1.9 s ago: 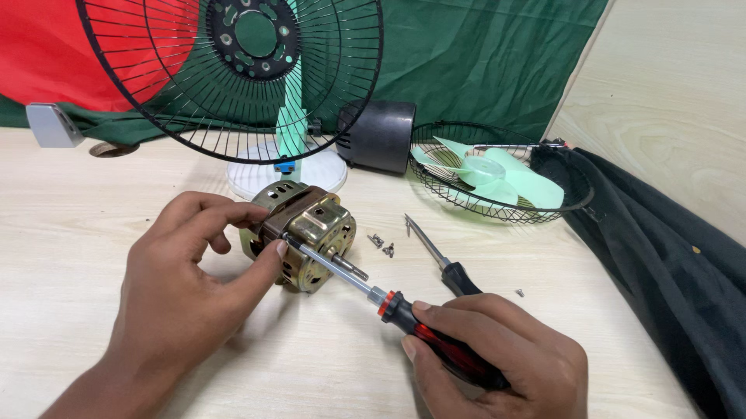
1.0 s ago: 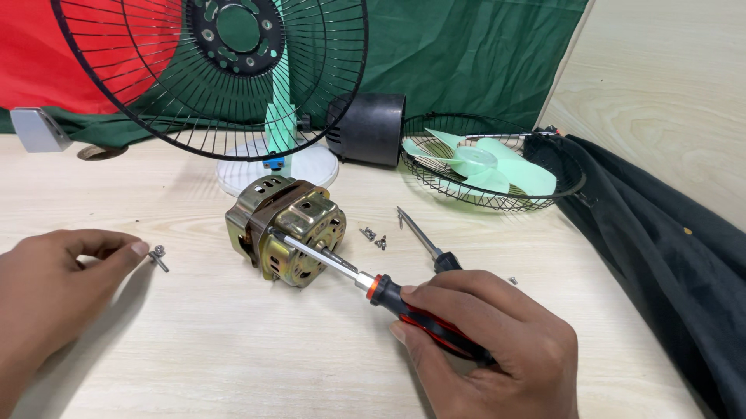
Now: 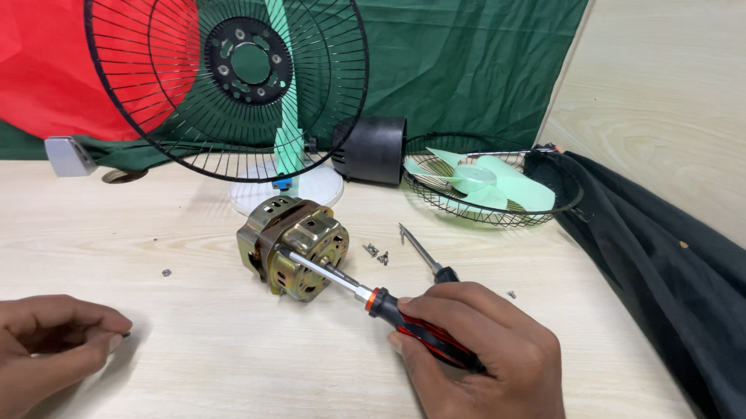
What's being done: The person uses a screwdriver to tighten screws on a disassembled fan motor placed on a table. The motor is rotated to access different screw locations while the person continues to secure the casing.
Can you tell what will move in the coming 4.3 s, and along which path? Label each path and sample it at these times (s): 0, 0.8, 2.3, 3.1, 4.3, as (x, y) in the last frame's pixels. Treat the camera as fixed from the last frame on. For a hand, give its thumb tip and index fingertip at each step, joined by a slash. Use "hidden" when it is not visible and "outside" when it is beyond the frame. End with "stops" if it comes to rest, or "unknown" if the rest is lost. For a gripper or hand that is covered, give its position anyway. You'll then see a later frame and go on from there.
red and black screwdriver: (388, 307) (371, 313) (376, 308) stops
long silver bolt: (121, 334) (156, 270) (156, 270) hidden hidden
left hand: (106, 332)/(107, 319) (129, 225)/(146, 225) (282, 278)/(247, 213) (261, 258)/(231, 227) (242, 240)/(234, 225)
right hand: (397, 344)/(408, 307) (386, 350)/(392, 314) stops

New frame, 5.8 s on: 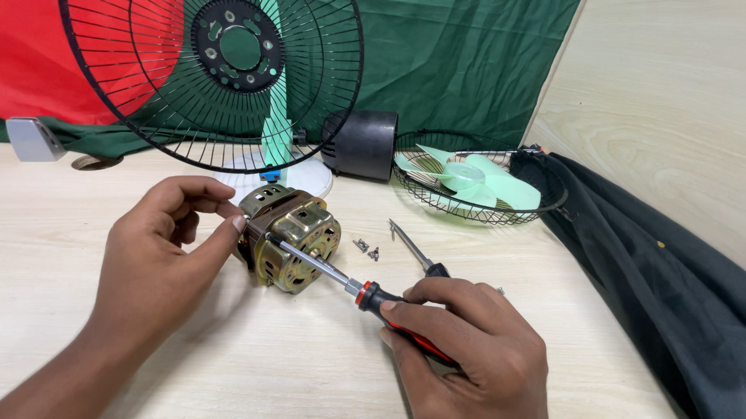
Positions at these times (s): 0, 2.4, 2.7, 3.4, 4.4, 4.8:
red and black screwdriver: (378, 301) (390, 292) (399, 290) (381, 294) (368, 300) (367, 298)
right hand: (388, 340)/(391, 309) (415, 321)/(406, 309) (418, 323)/(411, 302) (393, 328)/(397, 306) (387, 338)/(395, 314) (383, 336)/(391, 313)

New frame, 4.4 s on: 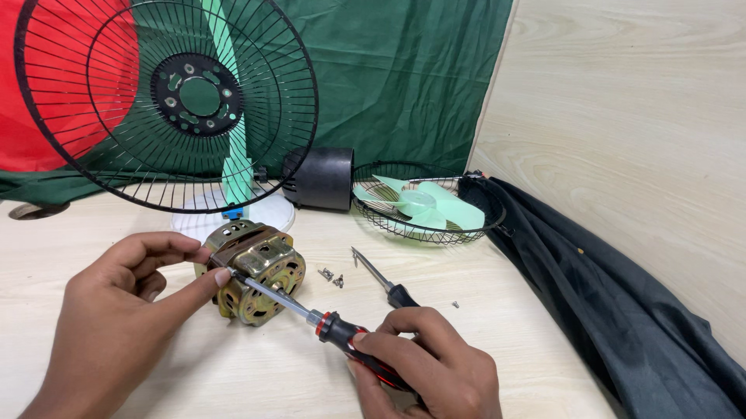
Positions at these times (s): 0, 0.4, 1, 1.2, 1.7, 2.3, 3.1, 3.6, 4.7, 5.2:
red and black screwdriver: (336, 331) (335, 329) (328, 330) (327, 331) (323, 340) (318, 344) (321, 343) (320, 340) (328, 341) (328, 341)
left hand: (216, 282)/(196, 257) (217, 280)/(203, 255) (213, 280)/(202, 249) (212, 278)/(203, 241) (208, 280)/(190, 247) (209, 280)/(189, 244) (209, 279)/(192, 253) (208, 284)/(191, 254) stops
right hand: (356, 366)/(362, 342) (352, 364)/(358, 341) (348, 368)/(353, 341) (347, 368)/(352, 341) (339, 374)/(350, 339) (340, 383)/(350, 353) (339, 377)/(351, 349) (339, 376)/(357, 350) (347, 372)/(362, 351) (348, 372)/(363, 346)

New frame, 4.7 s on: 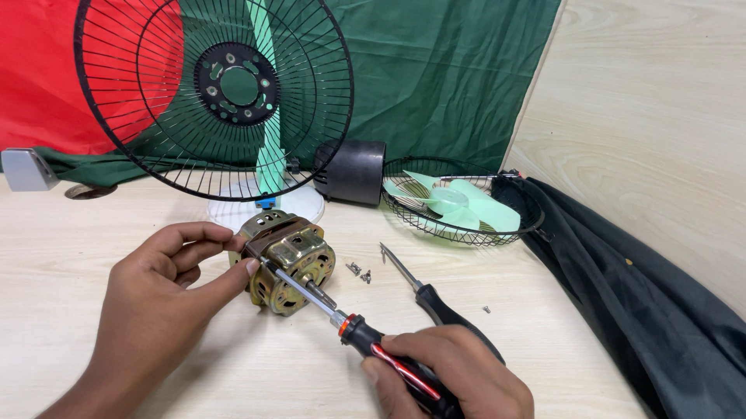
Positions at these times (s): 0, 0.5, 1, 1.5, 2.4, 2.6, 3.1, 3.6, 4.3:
right hand: (377, 366)/(392, 347) (378, 366)/(394, 342) (386, 372)/(393, 353) (389, 378)/(398, 352) (377, 362)/(392, 347) (374, 369)/(387, 344) (377, 360)/(386, 337) (377, 372)/(389, 350) (369, 374)/(380, 345)

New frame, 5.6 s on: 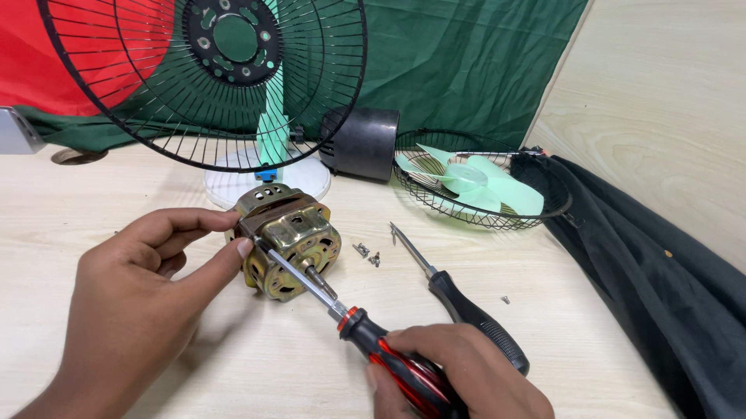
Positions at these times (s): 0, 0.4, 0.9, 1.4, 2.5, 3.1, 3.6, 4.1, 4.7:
red and black screwdriver: (361, 331) (358, 326) (363, 331) (371, 324) (381, 318) (377, 318) (386, 310) (389, 312) (394, 307)
left hand: (244, 249)/(230, 225) (242, 251)/(231, 227) (242, 259)/(228, 234) (234, 252)/(229, 231) (245, 229)/(253, 205) (238, 228)/(249, 208) (240, 227)/(250, 209) (239, 227)/(250, 210) (230, 230)/(248, 216)
right hand: (381, 363)/(401, 337) (378, 361)/(406, 351) (378, 372)/(402, 342) (393, 360)/(406, 336) (412, 365)/(418, 329) (417, 356)/(426, 341) (439, 341)/(459, 319) (437, 355)/(477, 326) (449, 347)/(478, 315)

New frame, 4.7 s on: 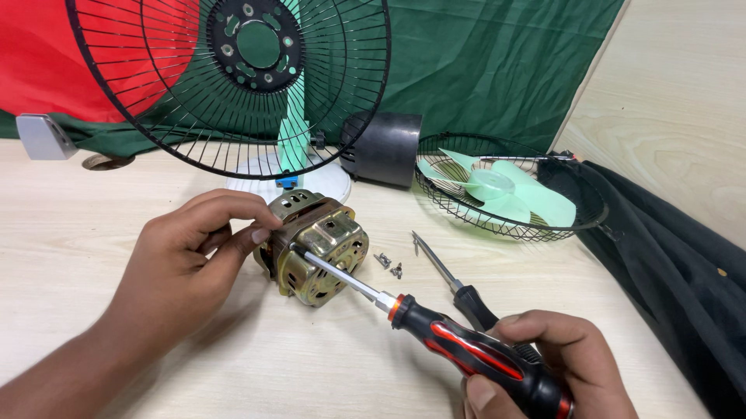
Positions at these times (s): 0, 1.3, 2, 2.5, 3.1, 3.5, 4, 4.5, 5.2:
red and black screwdriver: (422, 321) (401, 340) (384, 334) (374, 342) (395, 338) (409, 210) (245, 98) (205, 115) (229, 152)
brass-coloured fan motor: (312, 247) (316, 249) (306, 248) (299, 255) (301, 256) (288, 260) (292, 265) (283, 267) (280, 264)
left hand: (255, 239)/(273, 224) (254, 240)/(268, 223) (248, 234)/(263, 219) (243, 242)/(264, 226) (304, 297)/(288, 220) (317, 280)/(248, 193) (280, 251)/(222, 239) (271, 280)/(222, 274) (285, 325)/(238, 295)
right hand: (481, 366)/(513, 333) (432, 390)/(445, 362) (411, 380)/(426, 360) (409, 392)/(417, 356) (433, 394)/(442, 346) (447, 218)/(505, 122) (239, 16)/outside (172, 31)/outside (177, 61)/outside

